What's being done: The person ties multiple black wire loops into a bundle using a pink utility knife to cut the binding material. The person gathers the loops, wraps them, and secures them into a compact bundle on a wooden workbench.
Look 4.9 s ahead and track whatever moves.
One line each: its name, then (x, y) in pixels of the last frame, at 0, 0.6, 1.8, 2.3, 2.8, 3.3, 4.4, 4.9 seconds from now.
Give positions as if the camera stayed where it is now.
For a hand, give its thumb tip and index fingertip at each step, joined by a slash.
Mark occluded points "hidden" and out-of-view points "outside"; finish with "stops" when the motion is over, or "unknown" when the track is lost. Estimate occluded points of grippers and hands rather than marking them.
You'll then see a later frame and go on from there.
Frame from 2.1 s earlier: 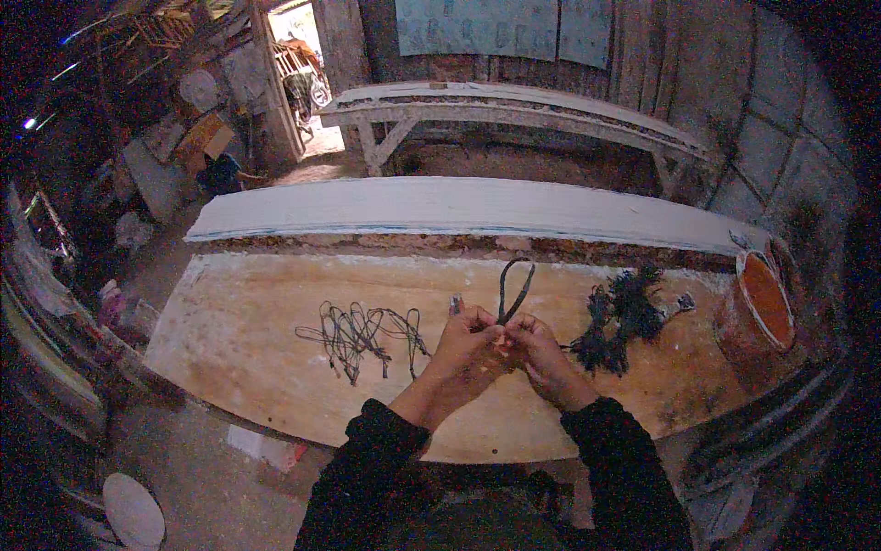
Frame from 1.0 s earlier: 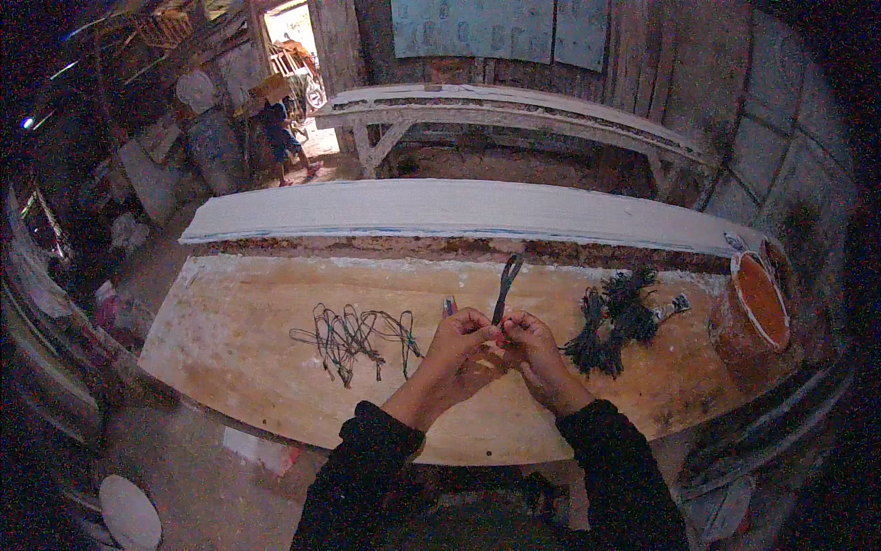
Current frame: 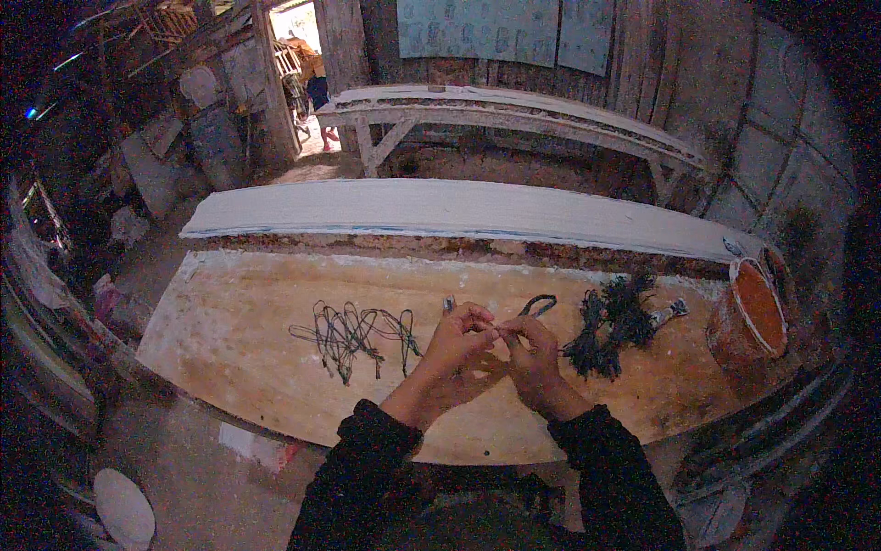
black cord loop: (534, 307) (516, 328) (514, 316) (488, 334) (498, 330) stops

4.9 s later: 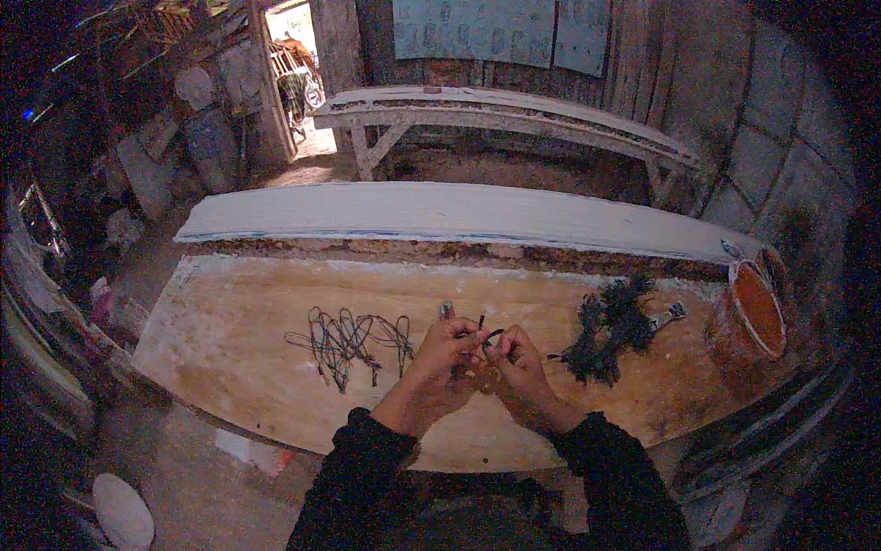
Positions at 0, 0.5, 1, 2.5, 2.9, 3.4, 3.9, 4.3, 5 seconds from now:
black cord loop: (491, 336) (491, 337) (511, 326) (506, 323) (457, 337) (491, 344) (504, 327) (463, 327) (515, 351)
left hand: (483, 331)/(482, 337) (492, 345)/(491, 312) (489, 347)/(491, 316) (486, 338)/(477, 336) (439, 307)/(433, 305) (478, 335)/(474, 332) (482, 344)/(474, 345) (440, 303)/(434, 303) (501, 365)/(497, 366)
right hand: (489, 344)/(497, 351) (482, 348)/(485, 340) (519, 317)/(525, 319) (533, 314)/(533, 311) (481, 373)/(485, 373) (497, 342)/(506, 337) (524, 312)/(525, 308) (498, 354)/(499, 352) (516, 322)/(526, 318)

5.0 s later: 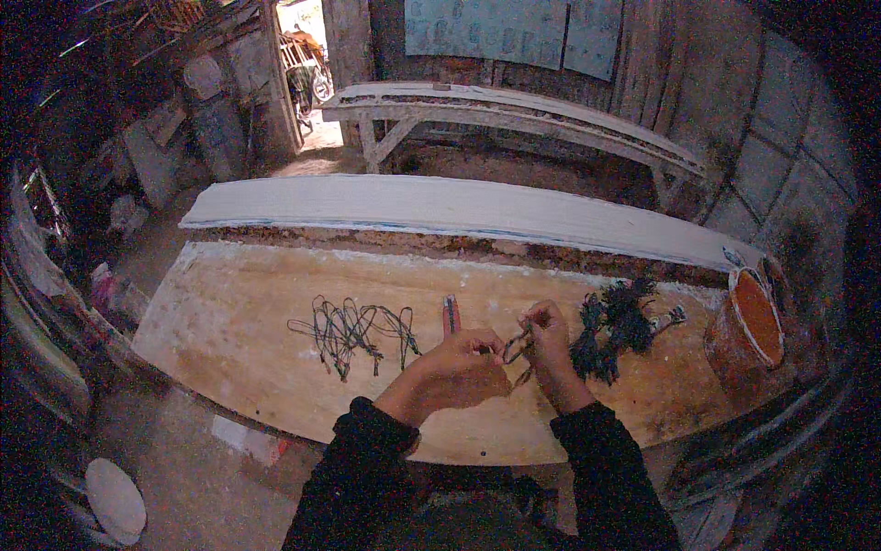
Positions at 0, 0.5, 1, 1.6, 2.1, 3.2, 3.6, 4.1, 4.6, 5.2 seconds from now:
black cord loop: (516, 346) (518, 338) (495, 309) (473, 331) (516, 339) (457, 332) (463, 337) (465, 344) (463, 359) (503, 321)
left hand: (502, 359)/(498, 359) (507, 370)/(498, 362) (467, 311)/(459, 310) (458, 307)/(454, 305) (496, 346)/(501, 343) (443, 299)/(437, 298) (454, 307)/(450, 303) (466, 316)/(460, 313) (479, 322)/(475, 319) (485, 328)/(483, 332)
right hand: (518, 318)/(528, 314) (526, 303)/(529, 296) (526, 314)/(528, 311) (491, 360)/(492, 355) (522, 311)/(525, 309) (474, 380)/(474, 374) (472, 380)/(474, 371) (464, 386)/(466, 378) (461, 397)/(457, 382) (522, 314)/(520, 308)

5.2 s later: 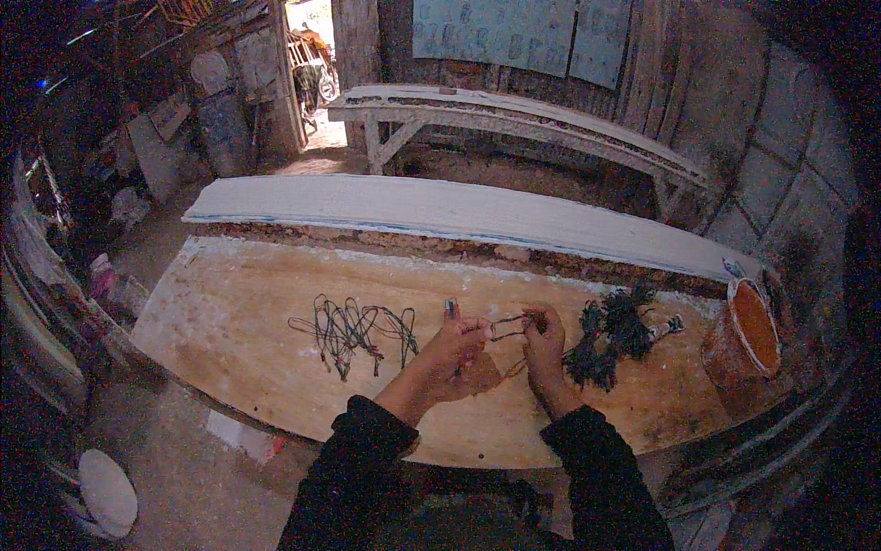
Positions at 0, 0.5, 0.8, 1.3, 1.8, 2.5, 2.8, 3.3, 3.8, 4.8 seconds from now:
black cord loop: (507, 326) (521, 342) (513, 335) (475, 324) (465, 342) (508, 334) (523, 343) (498, 311) (459, 330) (479, 302)
left hand: (489, 332)/(487, 337) (514, 365)/(512, 372) (504, 351)/(503, 355) (450, 302)/(447, 299) (461, 312)/(453, 310) (497, 350)/(498, 351) (519, 377)/(510, 380) (476, 312)/(476, 322) (435, 293)/(428, 300) (474, 312)/(476, 305)
right hand: (525, 320)/(524, 315) (520, 316)/(518, 308) (524, 312)/(528, 313) (499, 343)/(500, 346) (477, 381)/(482, 373) (523, 321)/(534, 322) (523, 314)/(528, 311) (523, 318)/(529, 320) (479, 363)/(486, 362) (493, 340)/(488, 345)

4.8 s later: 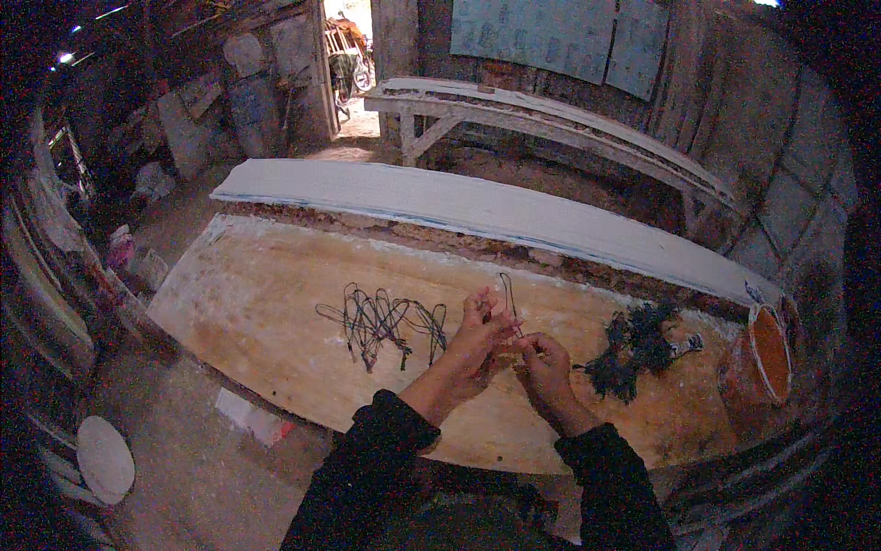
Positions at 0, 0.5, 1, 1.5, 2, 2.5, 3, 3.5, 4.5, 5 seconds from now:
black cord loop: (509, 303) (498, 296) (478, 327) (395, 305) (402, 279) hidden hidden hidden hidden hidden
black cord loop: (436, 332) (436, 332) (436, 332) (436, 332) (436, 332) (436, 332) (436, 332) (437, 329) (439, 325) (460, 290)
left hand: (504, 312)/(505, 305) (496, 301)/(504, 318) (464, 283)/(466, 295) (377, 267)/(390, 274) (389, 248)/(400, 242) (460, 290)/(471, 289) (362, 262)/(378, 268) (430, 276)/(439, 280) (376, 259)/(401, 272) (396, 267)/(430, 286)
right hand: (519, 342)/(513, 347) (509, 352)/(508, 360) (494, 362)/(497, 366) (451, 366)/(455, 359) (460, 343)/(460, 331) (462, 336)/(464, 327) (443, 350)/(442, 337) (468, 337)/(465, 312) (450, 358)/(453, 355) (476, 330)/(475, 325)

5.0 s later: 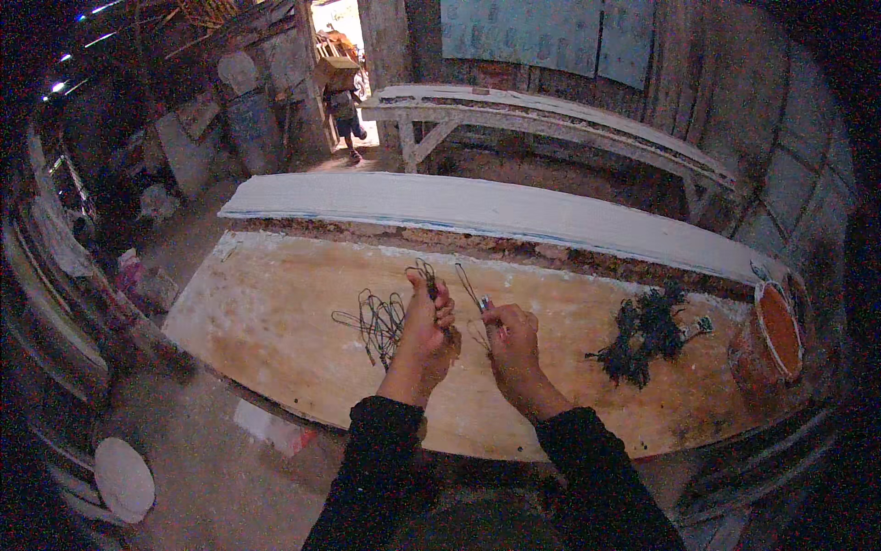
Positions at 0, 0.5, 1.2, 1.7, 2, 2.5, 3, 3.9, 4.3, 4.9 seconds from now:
bunch of black cord loops: (377, 324) (377, 324) (377, 324) (377, 324) (377, 324) (377, 324) (377, 324) (413, 334) (440, 320) (488, 309)
black cord loop: (469, 289) (454, 314) hidden hidden hidden hidden hidden hidden hidden hidden
left hand: (407, 271)/(441, 287) (432, 277)/(446, 299) (333, 271)/(354, 284) (429, 275)/(438, 294) (433, 279)/(446, 286) (424, 276)/(440, 280) (353, 274)/(368, 277) (315, 285)/(330, 284) (406, 246)/(421, 250) (459, 280)/(463, 292)
right hand: (487, 327)/(486, 322) (471, 338)/(471, 328) (450, 350)/(451, 338) (493, 314)/(495, 312) (475, 328)/(476, 325) (486, 321)/(487, 311) (449, 360)/(440, 347) (475, 349)/(475, 348) (496, 336)/(494, 334) (488, 330)/(488, 327)

